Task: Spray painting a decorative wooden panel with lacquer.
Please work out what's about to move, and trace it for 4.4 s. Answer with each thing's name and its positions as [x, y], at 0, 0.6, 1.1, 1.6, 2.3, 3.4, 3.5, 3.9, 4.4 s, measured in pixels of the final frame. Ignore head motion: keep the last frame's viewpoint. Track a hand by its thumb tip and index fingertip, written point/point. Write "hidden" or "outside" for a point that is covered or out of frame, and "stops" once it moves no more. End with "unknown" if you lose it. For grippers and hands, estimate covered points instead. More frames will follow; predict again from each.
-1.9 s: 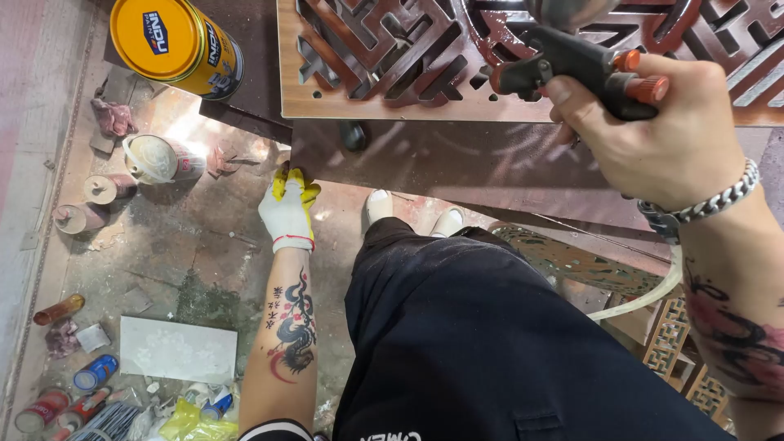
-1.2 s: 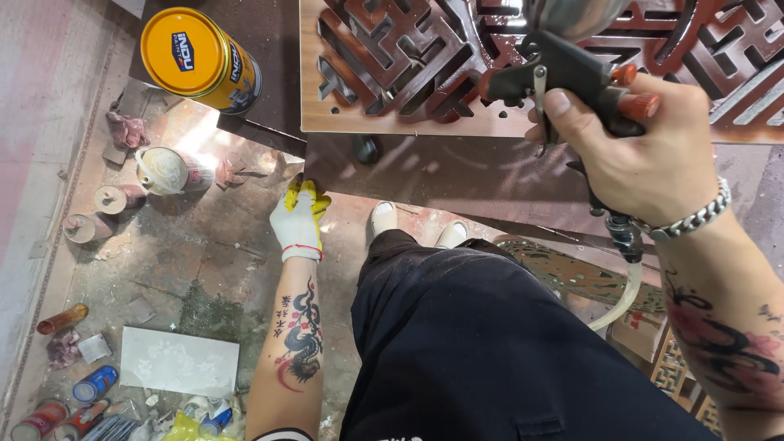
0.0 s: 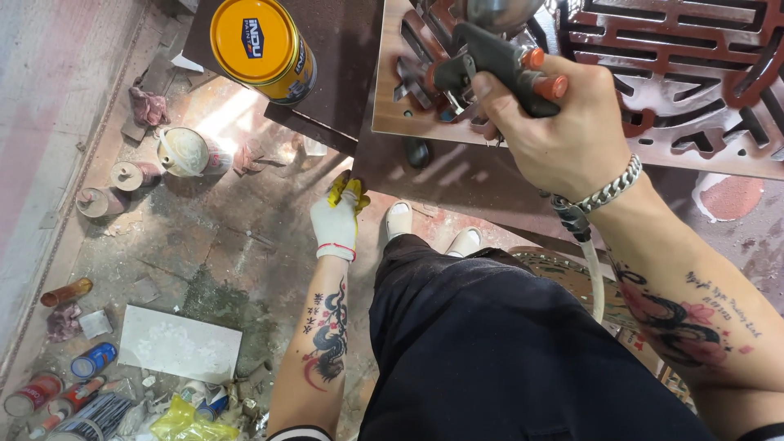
spray gun with metal cup: [492, 59] [527, 90] outside outside outside outside outside outside outside
brown support board: [496, 184] [527, 190] [622, 205] [738, 216] [762, 238] [738, 232] [736, 234] [748, 230] [731, 237]
left hand: [353, 186]/[351, 173] [353, 201]/[350, 187] [494, 247]/[491, 239] [605, 251]/[597, 250] [612, 257]/[612, 222] [573, 254]/[561, 230] [572, 254]/[560, 228] [578, 256]/[573, 232] [524, 258]/[519, 254]
right hand: [482, 83]/[488, 90] [517, 128]/[517, 126] [763, 277]/[770, 274] outside outside outside outside outside outside

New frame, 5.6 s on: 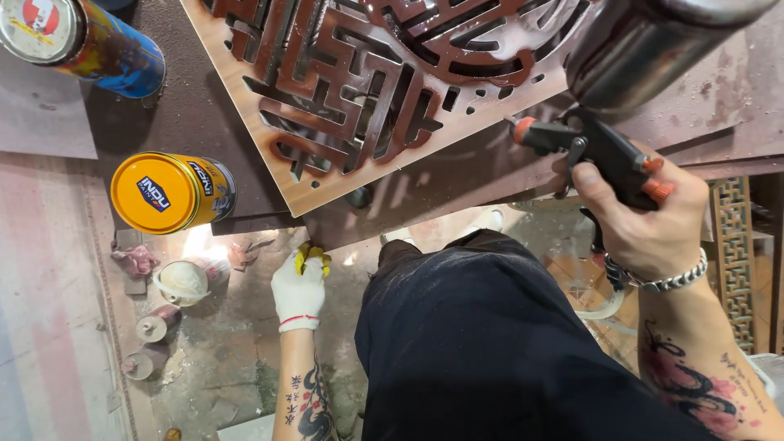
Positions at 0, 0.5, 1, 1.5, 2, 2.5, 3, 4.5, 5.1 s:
spray gun with metal cup: [600, 135] [595, 139] [557, 130] [369, 154] [334, 149] [340, 153] [359, 109] outside outside
brown support board: [478, 165] [473, 176] [472, 171] [536, 157] [513, 163] [535, 152] [497, 168] [535, 156] [522, 164]
left hand: [313, 262]/[311, 249] [315, 260]/[313, 247] [316, 258]/[316, 245] [311, 260]/[323, 247] [315, 258]/[325, 249] [314, 258]/[324, 250] [314, 263]/[324, 251] [362, 226]/[367, 235] [357, 227]/[360, 232]
right hand: [581, 172]/[586, 149] [566, 177]/[572, 152] [534, 173]/[540, 133] [378, 201]/[366, 155] [343, 190]/[345, 173] [350, 194]/[354, 180] [365, 151]/[376, 142] outside outside

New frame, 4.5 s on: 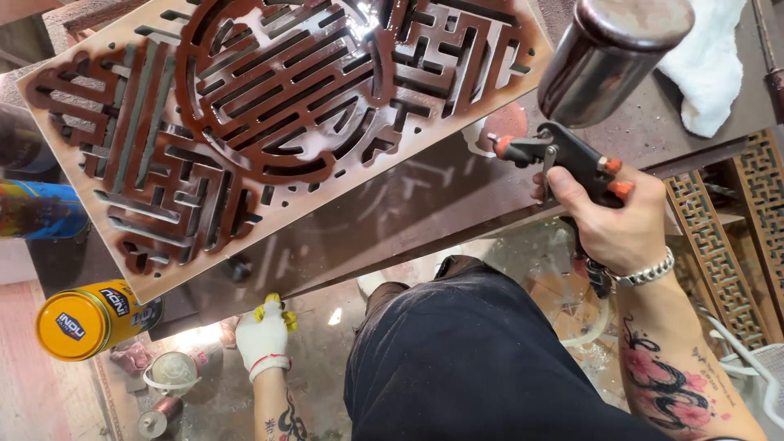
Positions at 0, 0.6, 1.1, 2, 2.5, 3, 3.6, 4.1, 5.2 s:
spray gun with metal cup: [573, 141] [590, 65] [632, 78] [616, 70] [625, 54] [626, 52] [628, 51] [638, 49] [646, 52]
right hand: [558, 177]/[557, 174] [562, 94]/[570, 99] [602, 100]/[608, 101] [583, 92]/[587, 91] [593, 74]/[597, 74] [597, 67]/[597, 76] [596, 70]/[598, 75] [609, 69]/[610, 72] [612, 83]/[614, 84]

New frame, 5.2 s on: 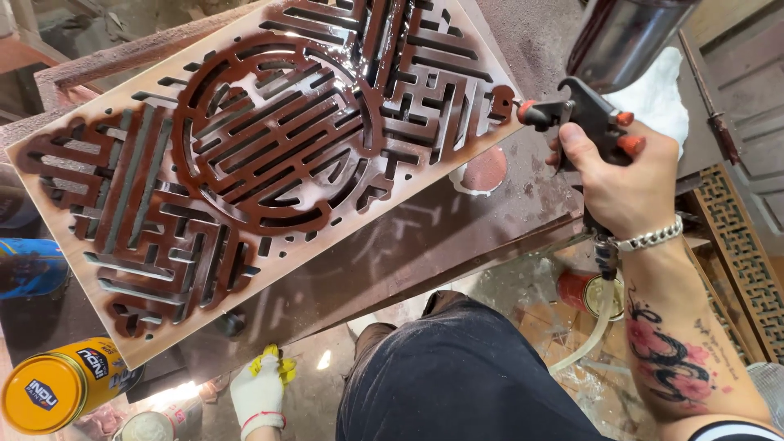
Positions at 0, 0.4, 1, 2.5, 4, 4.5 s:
spray gun with metal cup: [592, 104] [548, 26] [542, 19] [344, 208] [147, 215] [167, 178]
brown support board: [386, 251] [386, 249] [390, 250] [398, 257] [393, 260] [405, 254]
left hand: [270, 353]/[276, 357] [270, 353]/[278, 356] [276, 353]/[283, 354] [296, 359]/[304, 356] [298, 364]/[312, 365] [302, 362]/[315, 360]
right hand: [567, 131]/[569, 131] [526, 48]/[527, 46] [524, 41]/[525, 52] [350, 247]/[352, 234] [157, 234]/[156, 235] [157, 193]/[158, 185]

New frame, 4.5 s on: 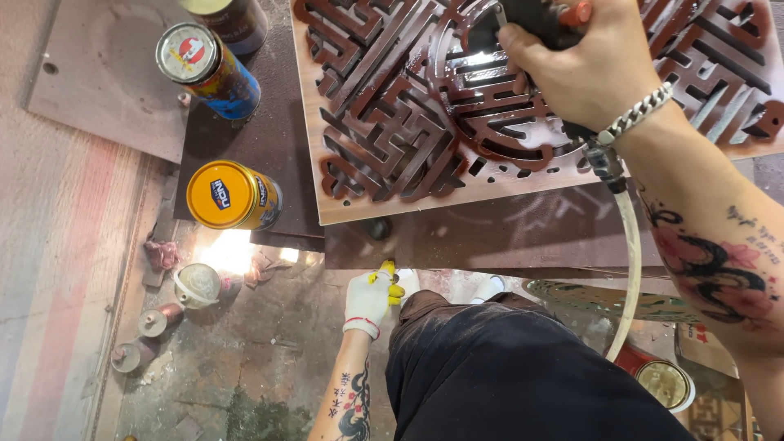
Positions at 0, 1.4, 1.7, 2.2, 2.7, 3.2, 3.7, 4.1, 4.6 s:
spray gun with metal cup: [529, 18] [411, 77] [421, 76] [453, 48] [491, 19] outside [490, 15] [419, 63] [444, 39]
brown support board: [539, 233] [518, 233] [518, 234] [523, 232] [528, 231] [531, 229] [530, 232] [523, 236] [523, 236]
right hand: [504, 29]/[510, 22] [407, 108]/[411, 112] [415, 102]/[419, 102] [445, 75]/[444, 72] [472, 27]/[470, 23] outside/[518, 7] [471, 48]/[474, 38] [415, 94]/[416, 92] [432, 69]/[433, 64]

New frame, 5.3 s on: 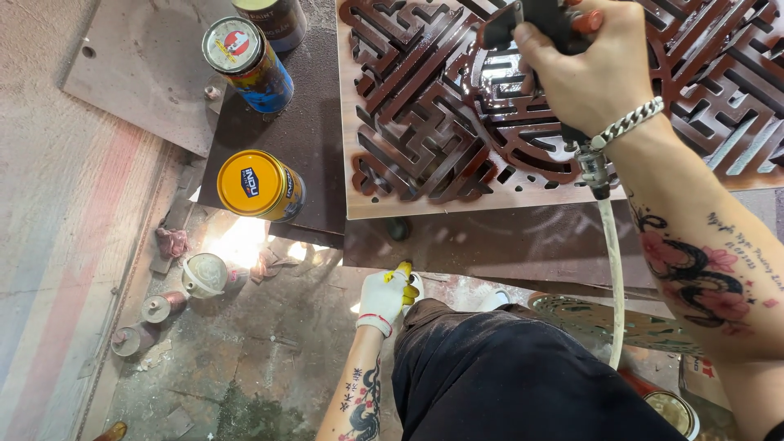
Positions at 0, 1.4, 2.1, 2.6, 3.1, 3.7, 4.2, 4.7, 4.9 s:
spray gun with metal cup: [537, 22] [664, 261] [757, 300] [783, 312] [770, 311] [780, 281] [695, 176] [695, 169] [672, 162]
carved wooden lattice panel: [557, 83] [557, 83] [527, 82] [522, 82] [564, 82] [567, 115] [550, 131] stops
brown support board: [539, 245] [550, 242] [530, 238] [501, 246] [497, 236] [471, 226] stops
left hand: [406, 268]/[409, 282] [483, 276]/[475, 264] [420, 255]/[426, 267] [396, 242]/[400, 250] [468, 265]/[469, 286] [458, 265]/[454, 275] stops
right hand: [523, 27]/[525, 30] [648, 321]/[649, 295] [738, 349]/[748, 336] [764, 361]/[771, 321] [748, 356]/[753, 315] [756, 330]/[759, 312] [673, 197]/[670, 192] [671, 188]/[669, 192] [648, 188]/[652, 180]

